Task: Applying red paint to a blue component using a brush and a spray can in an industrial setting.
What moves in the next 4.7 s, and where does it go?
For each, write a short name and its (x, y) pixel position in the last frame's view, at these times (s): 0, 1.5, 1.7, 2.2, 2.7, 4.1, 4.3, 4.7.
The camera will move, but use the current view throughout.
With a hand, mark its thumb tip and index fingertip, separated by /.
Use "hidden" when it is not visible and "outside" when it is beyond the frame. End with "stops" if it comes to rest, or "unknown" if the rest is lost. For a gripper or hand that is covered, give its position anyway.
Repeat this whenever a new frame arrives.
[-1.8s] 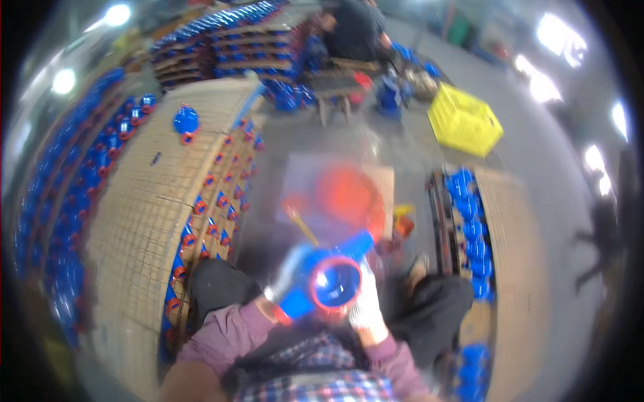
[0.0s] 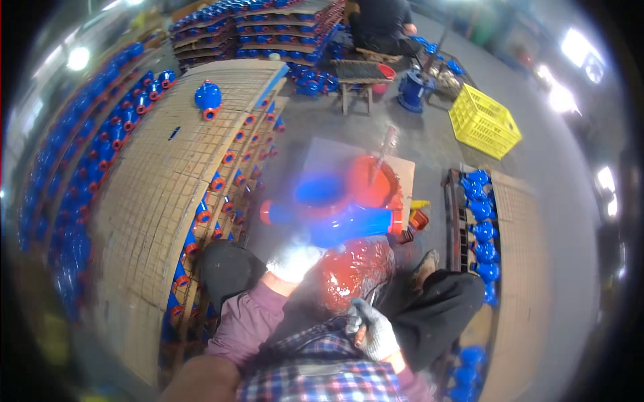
blue valve body with red rims: (330, 213) (303, 239) (305, 239) (305, 235) (298, 229) (311, 237) (305, 234) (297, 229)
thin metal scraper tool: (368, 299) (339, 256) (334, 252) (337, 250) (338, 248) (339, 254) (341, 255) (338, 245)
left hand: (310, 232)/(324, 219) (278, 236)/(296, 226) (272, 234)/(289, 222) (271, 238)/(289, 221) (281, 237)/(288, 218) (271, 242)/(298, 219) unknown
right hand: (367, 303)/(356, 302) (340, 306)/(347, 267) (341, 303)/(343, 265) (344, 298)/(348, 265) (334, 289)/(348, 253) (344, 299)/(353, 265) (344, 303)/(354, 267) (339, 291)/(348, 253)

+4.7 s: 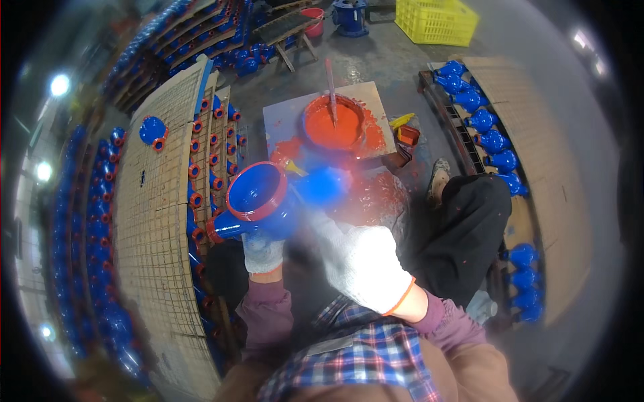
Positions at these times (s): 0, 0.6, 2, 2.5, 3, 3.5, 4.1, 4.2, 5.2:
blue valve body with red rims: (274, 203) (279, 207) (276, 208) (279, 207) (272, 206) (280, 200) (295, 210) (296, 210) (286, 211)
thin metal scraper tool: (301, 203) (303, 210) (305, 211) (307, 214) (304, 210) (338, 229) (319, 222) (324, 217) (407, 227)
left hand: (242, 214)/(251, 196) (286, 216)/(269, 194) (258, 213)/(259, 194) (243, 233)/(262, 196) (248, 218)/(249, 199) (249, 217)/(265, 189) (256, 220)/(270, 199) (265, 220)/(275, 200) (279, 221)/(271, 191)
right hand: (328, 250)/(314, 206) (332, 259)/(322, 216) (330, 261)/(322, 217) (334, 261)/(324, 223) (332, 257)/(320, 214) (338, 262)/(332, 224) (321, 247)/(324, 203) (320, 246)/(324, 202) (408, 256)/(392, 238)

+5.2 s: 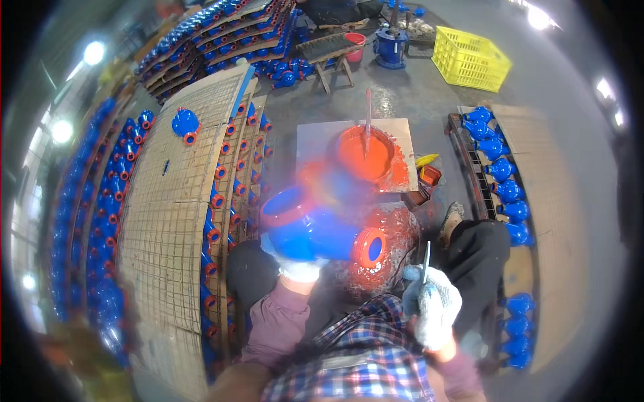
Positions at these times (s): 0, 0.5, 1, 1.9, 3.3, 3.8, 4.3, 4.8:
blue valve body with red rims: (312, 229) (285, 211) (290, 203) (297, 197) (285, 214) (277, 195) (292, 190) (297, 189)
thin metal scraper tool: (426, 263) (491, 246) outside hidden hidden hidden hidden hidden
left hand: (305, 237)/(300, 208) (258, 213)/(281, 195) (288, 206)/(276, 183) (286, 206)/(290, 187) (258, 228)/(269, 212) (257, 207)/(266, 190) (275, 199)/(285, 182) (269, 200)/(287, 186)
right hand: (422, 289)/(411, 271) (495, 280)/(496, 267) outside outside (463, 279)/(484, 272) (482, 341)/(483, 337) (428, 384)/(431, 385) (530, 342)/(543, 324)

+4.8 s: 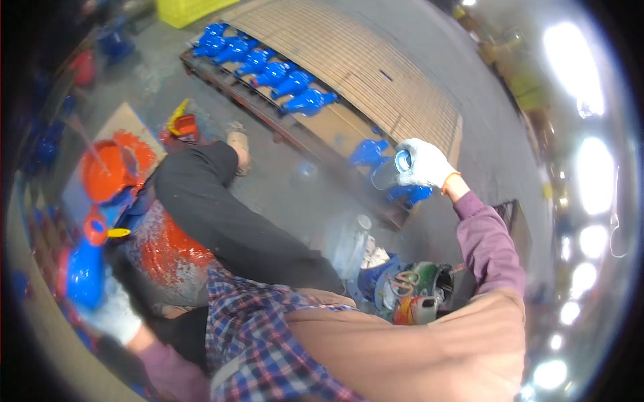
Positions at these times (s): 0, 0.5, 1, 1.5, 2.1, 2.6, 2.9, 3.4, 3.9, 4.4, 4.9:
blue valve body with red rims: (85, 266) (96, 280) (93, 292) (95, 289) (96, 284) (97, 287) (98, 289) (99, 307) (88, 320) (90, 302) (97, 296)
silver spray can: (392, 169) (256, 282) (226, 276) (214, 205) (133, 302) (136, 305) (138, 306) (237, 243) (316, 165) (331, 180) hidden
left hand: (79, 299)/(81, 271) (90, 316)/(91, 282) (87, 322)/(87, 290) (95, 319)/(91, 285) (101, 313)/(91, 283) (104, 323)/(91, 287) (105, 328)/(91, 294) (98, 322)/(87, 296) (82, 347)/(76, 315) (73, 323)/(77, 294) (84, 314)/(81, 280)
right hand: (399, 183)/(398, 157) (269, 299)/(238, 254) (226, 288)/(200, 238) (206, 230)/(228, 139) (140, 316)/(99, 270) (148, 321)/(105, 278) (151, 323)/(108, 283) (240, 267)/(233, 183) (306, 167)/(335, 110) (327, 183)/(335, 158) (338, 207)/(340, 184)

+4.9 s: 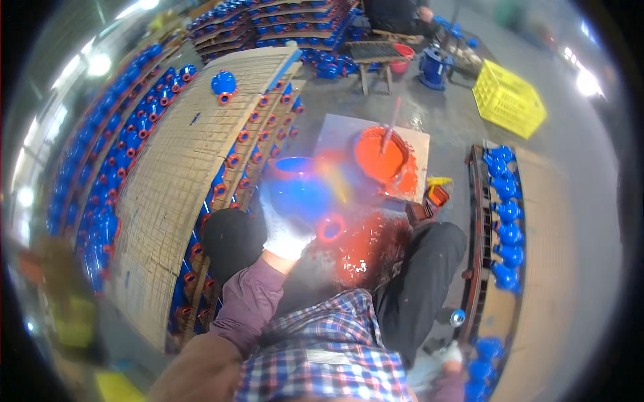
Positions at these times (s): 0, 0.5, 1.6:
blue valve body with red rims: (300, 195) (285, 188) (240, 184)
left hand: (280, 187)/(300, 171) (234, 170)/(283, 158) (202, 183)/(222, 164)
right hand: (434, 354)/(453, 343) (510, 281)/(517, 272) (335, 166)/(341, 160)

